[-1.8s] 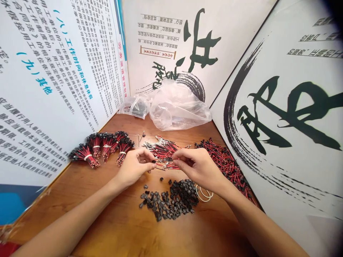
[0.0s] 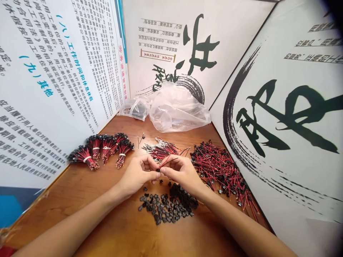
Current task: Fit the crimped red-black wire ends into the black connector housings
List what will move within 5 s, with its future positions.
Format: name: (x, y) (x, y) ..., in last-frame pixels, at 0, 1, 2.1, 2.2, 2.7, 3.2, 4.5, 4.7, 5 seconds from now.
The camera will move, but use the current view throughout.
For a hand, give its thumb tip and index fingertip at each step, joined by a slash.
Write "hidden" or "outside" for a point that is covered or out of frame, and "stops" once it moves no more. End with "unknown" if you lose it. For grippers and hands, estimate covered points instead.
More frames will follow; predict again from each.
red-black crimped wire: (168, 161) (168, 164) (199, 153) hidden hidden hidden hidden hidden hidden
red-black crimped wire: hidden hidden hidden hidden hidden (166, 163) (166, 171) stops
left hand: (165, 175)/(156, 169) (165, 175)/(157, 171) (160, 167)/(157, 166) (160, 168)/(158, 167) (158, 172)/(161, 171) (161, 177)/(164, 179) (160, 172)/(158, 173) stops
right hand: (159, 169)/(161, 168) (160, 172)/(164, 171) (206, 154)/(203, 160) (219, 155)/(214, 160) (168, 167)/(166, 168) (169, 161)/(168, 164) (167, 171)/(167, 174) stops

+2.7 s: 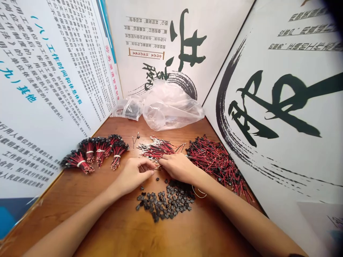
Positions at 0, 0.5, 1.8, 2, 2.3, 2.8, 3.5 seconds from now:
red-black crimped wire: hidden (160, 161) (160, 169) (160, 170) (160, 169) stops
left hand: (153, 172)/(156, 170) (157, 176)/(160, 177) (155, 171)/(152, 172) (156, 171)/(151, 172) (157, 170)/(151, 172) (157, 170)/(150, 173) (156, 168)/(155, 165)
right hand: (163, 166)/(162, 167) (163, 159)/(163, 163) (162, 169)/(161, 173) (162, 171)/(161, 175) (162, 170)/(161, 173) (162, 170)/(161, 174) (160, 167)/(160, 170)

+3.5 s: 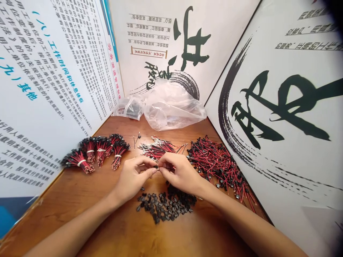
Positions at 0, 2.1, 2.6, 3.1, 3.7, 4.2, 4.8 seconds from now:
red-black crimped wire: hidden hidden hidden hidden (154, 158) (156, 149) (154, 154)

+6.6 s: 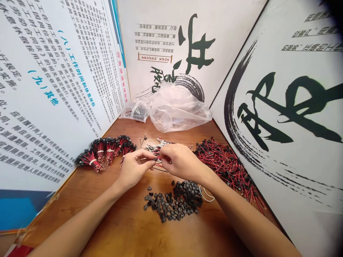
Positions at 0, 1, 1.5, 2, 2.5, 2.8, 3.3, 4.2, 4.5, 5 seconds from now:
red-black crimped wire: hidden hidden hidden hidden hidden (166, 157) (165, 160) (160, 159) stops
black connector housing: hidden hidden hidden hidden (151, 188) (155, 188) (149, 186) (155, 159) stops
left hand: (157, 162)/(155, 159) (158, 164)/(155, 161) (158, 161)/(156, 162) (158, 167)/(159, 170) (149, 190)/(153, 190) (154, 184)/(154, 187) (145, 186)/(151, 188) (155, 162)/(156, 158) stops
right hand: (163, 158)/(166, 162) (162, 162)/(164, 166) (201, 151)/(198, 154) (177, 162)/(174, 165) (177, 161)/(176, 165) (175, 161)/(176, 165) (174, 163)/(175, 166) (162, 159)/(163, 165) stops

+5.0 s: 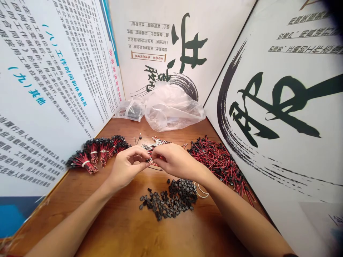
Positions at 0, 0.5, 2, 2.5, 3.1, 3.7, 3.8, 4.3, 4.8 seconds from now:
red-black crimped wire: (154, 159) (154, 159) (155, 158) (155, 158) (154, 160) (154, 159) (154, 160) (147, 167) hidden
black connector housing: (148, 161) (148, 162) (150, 159) (149, 159) (150, 161) (150, 163) (150, 164) (140, 151) (141, 152)
left hand: (151, 163)/(149, 159) (150, 163)/(150, 161) (152, 162)/(148, 159) (152, 163)/(148, 160) (152, 164)/(148, 163) (153, 165)/(146, 167) (153, 166)/(147, 168) (142, 151)/(136, 152) (145, 155)/(139, 154)
right hand: (157, 159)/(157, 164) (156, 159)/(156, 164) (158, 158)/(157, 162) (158, 159)/(157, 163) (156, 160)/(155, 164) (158, 162)/(152, 157) (157, 163)/(153, 160) (152, 166)/(151, 167) (154, 162)/(152, 166)

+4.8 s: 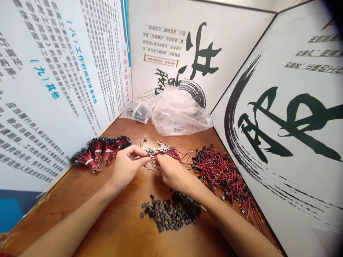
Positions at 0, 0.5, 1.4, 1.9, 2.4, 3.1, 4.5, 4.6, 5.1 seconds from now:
black connector housing: (149, 156) (152, 162) (157, 163) (157, 164) (157, 165) (156, 163) hidden hidden hidden
red-black crimped wire: (155, 158) (158, 162) (161, 164) (162, 165) (160, 168) (162, 166) hidden hidden hidden
left hand: (152, 159)/(146, 158) (157, 164)/(149, 163) (160, 164)/(153, 163) (160, 166)/(154, 163) (161, 167)/(154, 167) (158, 165)/(152, 164) (153, 163)/(152, 167) (152, 163)/(152, 167) (150, 164)/(150, 167)
right hand: (160, 167)/(157, 170) (161, 161)/(161, 164) (163, 164)/(164, 169) (163, 162)/(165, 167) (162, 164)/(162, 172) (161, 162)/(164, 168) (193, 167)/(188, 164) (192, 168)/(187, 165) (194, 168)/(191, 168)

